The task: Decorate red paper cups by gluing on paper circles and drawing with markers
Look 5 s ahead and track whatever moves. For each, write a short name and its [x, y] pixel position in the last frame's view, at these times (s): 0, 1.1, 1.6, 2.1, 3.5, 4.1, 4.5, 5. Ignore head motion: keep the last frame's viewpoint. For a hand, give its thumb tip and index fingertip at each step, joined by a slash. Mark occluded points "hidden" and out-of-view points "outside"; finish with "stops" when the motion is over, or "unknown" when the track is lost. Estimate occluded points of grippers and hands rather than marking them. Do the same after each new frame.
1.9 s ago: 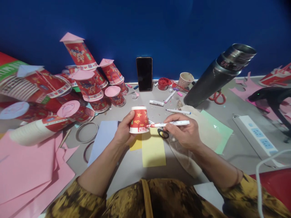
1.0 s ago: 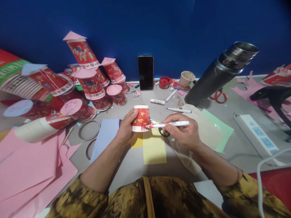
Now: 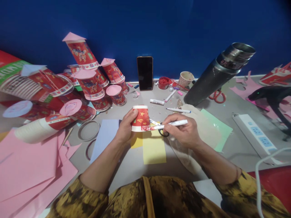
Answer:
white marker with red tip: [168, 125] [169, 122] [171, 121] [171, 123] [169, 124] [168, 125] [173, 120] [171, 120]
right hand: [163, 125]/[163, 126] [164, 123]/[164, 124] [165, 122]/[165, 123] [166, 122]/[165, 124] [163, 125]/[163, 127] [163, 125]/[163, 127] [167, 120]/[167, 122] [166, 120]/[165, 123]

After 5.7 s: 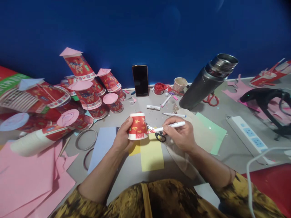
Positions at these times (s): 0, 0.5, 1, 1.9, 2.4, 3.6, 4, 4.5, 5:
red paper cup with gold stars: [137, 127] [132, 124] [128, 122] [127, 121] [128, 122] [137, 118] [135, 118] [136, 127] [140, 130]
white marker with red tip: [167, 127] [162, 117] [161, 109] [162, 102] [167, 101] [170, 104] stops
white marker with blue end: [175, 115] [175, 115] [175, 115] [175, 115] [175, 115] [170, 114] [169, 118] [168, 121] [163, 133]
left hand: [134, 116]/[140, 117] [126, 115]/[135, 114] [122, 114]/[133, 112] [120, 113]/[132, 111] [123, 113]/[133, 111] [138, 129]/[132, 109] [138, 131]/[129, 107] [135, 140]/[130, 114] [140, 143]/[137, 118]
right hand: [162, 127]/[162, 130] [167, 111]/[166, 115] [166, 113]/[164, 112] [167, 106]/[164, 104] [171, 106]/[170, 106] [174, 116]/[174, 117] [168, 118]/[163, 112] [169, 124]/[162, 120] [161, 136]/[158, 136]

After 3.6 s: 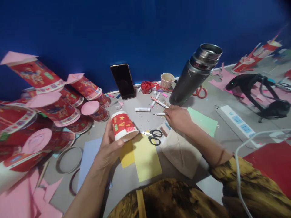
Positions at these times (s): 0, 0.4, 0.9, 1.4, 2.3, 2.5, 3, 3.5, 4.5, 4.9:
red paper cup with gold stars: [124, 127] [122, 128] [123, 138] [129, 140] [130, 143] [131, 143] [131, 143] [131, 143] [133, 143] [133, 141]
white marker with blue end: [161, 114] [157, 125] [140, 147] hidden hidden hidden hidden hidden hidden hidden
left hand: [126, 140]/[118, 117] [125, 144]/[113, 116] [124, 155]/[116, 123] [131, 156]/[125, 126] [134, 158]/[129, 127] [134, 157]/[129, 126] [134, 158]/[130, 126] [135, 158]/[130, 127] [134, 157]/[129, 127] [133, 156]/[127, 128]
right hand: [166, 115]/[166, 116] [158, 122]/[153, 116] [160, 131]/[152, 126] [152, 147]/[148, 147] [149, 149]/[145, 151] [149, 152]/[145, 153] [149, 151]/[145, 153] [149, 151]/[145, 154] [152, 140]/[149, 144] [154, 138]/[150, 142]

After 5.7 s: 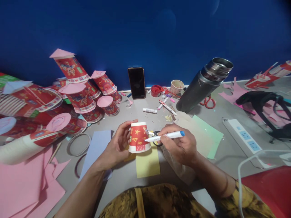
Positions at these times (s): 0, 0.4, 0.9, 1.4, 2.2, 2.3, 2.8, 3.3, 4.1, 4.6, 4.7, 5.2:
white marker with blue end: [165, 136] [165, 139] [165, 138] [165, 137] [165, 140] [161, 146] [163, 140] [165, 139] [166, 139] [168, 137] [168, 137] [167, 141]
right hand: [161, 135]/[158, 138] [161, 138]/[158, 142] [161, 138]/[158, 142] [161, 136]/[158, 140] [160, 140]/[156, 144] [158, 145]/[154, 149] [160, 138]/[156, 144] [161, 137]/[157, 143] [162, 137]/[158, 142] [164, 135]/[161, 140] [164, 135]/[161, 140] [163, 138]/[160, 143]

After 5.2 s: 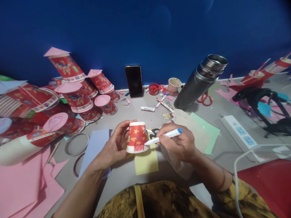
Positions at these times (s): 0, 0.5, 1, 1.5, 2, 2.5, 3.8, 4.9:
white marker with blue end: [164, 137] [164, 135] [164, 135] [164, 135] [164, 135] [162, 139] [158, 146] [152, 125]
left hand: [135, 152]/[132, 124] [135, 154]/[133, 125] [136, 153]/[133, 124] [137, 153]/[134, 125] [137, 154]/[135, 125] [138, 156]/[137, 127] [138, 159]/[138, 128] [139, 155]/[135, 121]
right hand: [160, 134]/[157, 139] [160, 133]/[156, 137] [161, 133]/[158, 138] [160, 133]/[158, 138] [160, 133]/[158, 139] [157, 137]/[154, 142] [154, 144]/[151, 150] [145, 156]/[146, 120]

